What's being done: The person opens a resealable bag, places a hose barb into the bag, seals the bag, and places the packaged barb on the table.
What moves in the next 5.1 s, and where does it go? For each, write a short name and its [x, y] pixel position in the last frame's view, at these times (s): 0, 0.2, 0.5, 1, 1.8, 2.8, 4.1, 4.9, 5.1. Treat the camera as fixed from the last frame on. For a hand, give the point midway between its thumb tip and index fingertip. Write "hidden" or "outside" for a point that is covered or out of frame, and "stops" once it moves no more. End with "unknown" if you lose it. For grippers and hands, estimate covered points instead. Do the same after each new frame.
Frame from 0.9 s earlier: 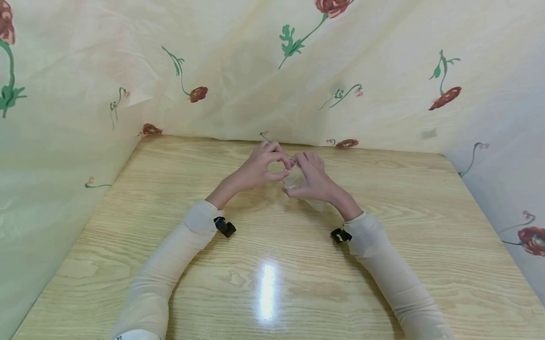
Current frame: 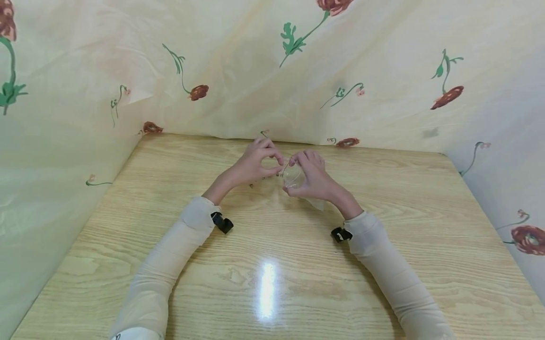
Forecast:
left hand: [290, 167] [287, 168] [282, 170] [278, 173] [272, 177] [271, 180] [271, 181] [276, 175] [277, 172]

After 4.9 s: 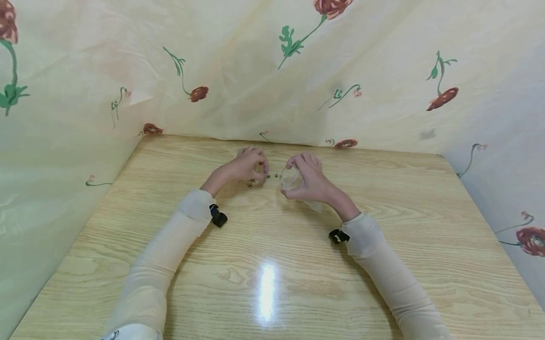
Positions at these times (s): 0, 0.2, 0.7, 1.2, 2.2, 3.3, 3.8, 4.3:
small metal hose barb: [265, 177] [267, 174] [272, 169] [277, 167] [285, 173] [288, 174] hidden hidden
left hand: [274, 175] [276, 172] [281, 167] [286, 166] [293, 173] [296, 175] [291, 172] [288, 172]

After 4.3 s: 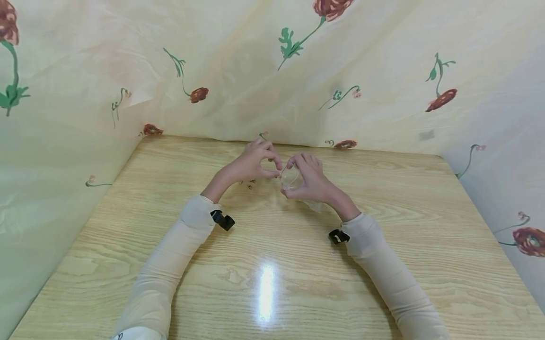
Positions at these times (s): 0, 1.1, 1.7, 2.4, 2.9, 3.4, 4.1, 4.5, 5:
left hand: [288, 173] [279, 177] stops

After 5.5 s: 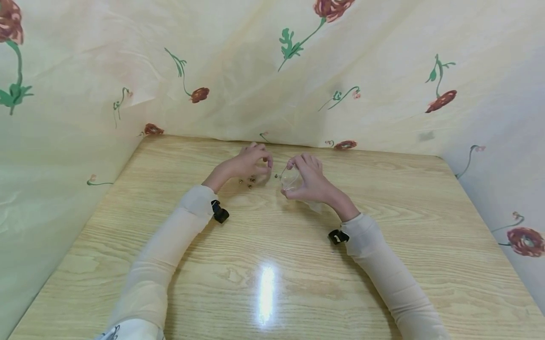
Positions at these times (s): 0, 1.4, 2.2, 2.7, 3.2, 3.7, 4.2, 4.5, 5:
small metal hose barb: [271, 170] [280, 166] [283, 169] [287, 170] [288, 171] [289, 171] [288, 170] hidden hidden
left hand: [279, 170] [288, 165] [292, 169] [295, 171] [296, 172] [297, 173] [295, 171] [293, 169] [289, 165]

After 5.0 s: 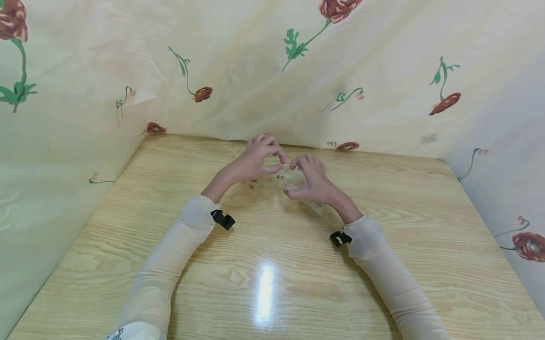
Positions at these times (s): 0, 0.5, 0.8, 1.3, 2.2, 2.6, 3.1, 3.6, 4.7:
left hand: [292, 165] [279, 169] [272, 174] [265, 184] [260, 188] stops

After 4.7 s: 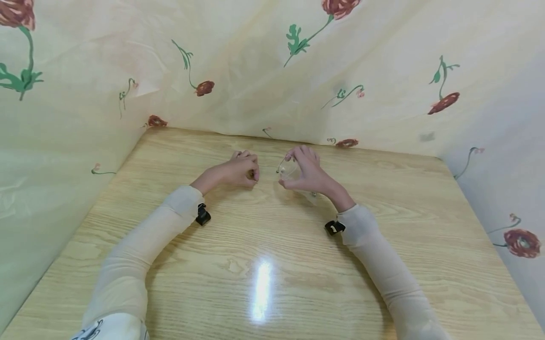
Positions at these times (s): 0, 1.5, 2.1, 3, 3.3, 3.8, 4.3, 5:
small metal hose barb: [255, 182] [279, 164] [285, 165] [287, 166] [287, 166] [287, 165] [286, 164] hidden
left hand: [264, 183] [288, 163] [294, 165] [295, 165] [295, 166] [295, 166] [295, 164] [292, 161]

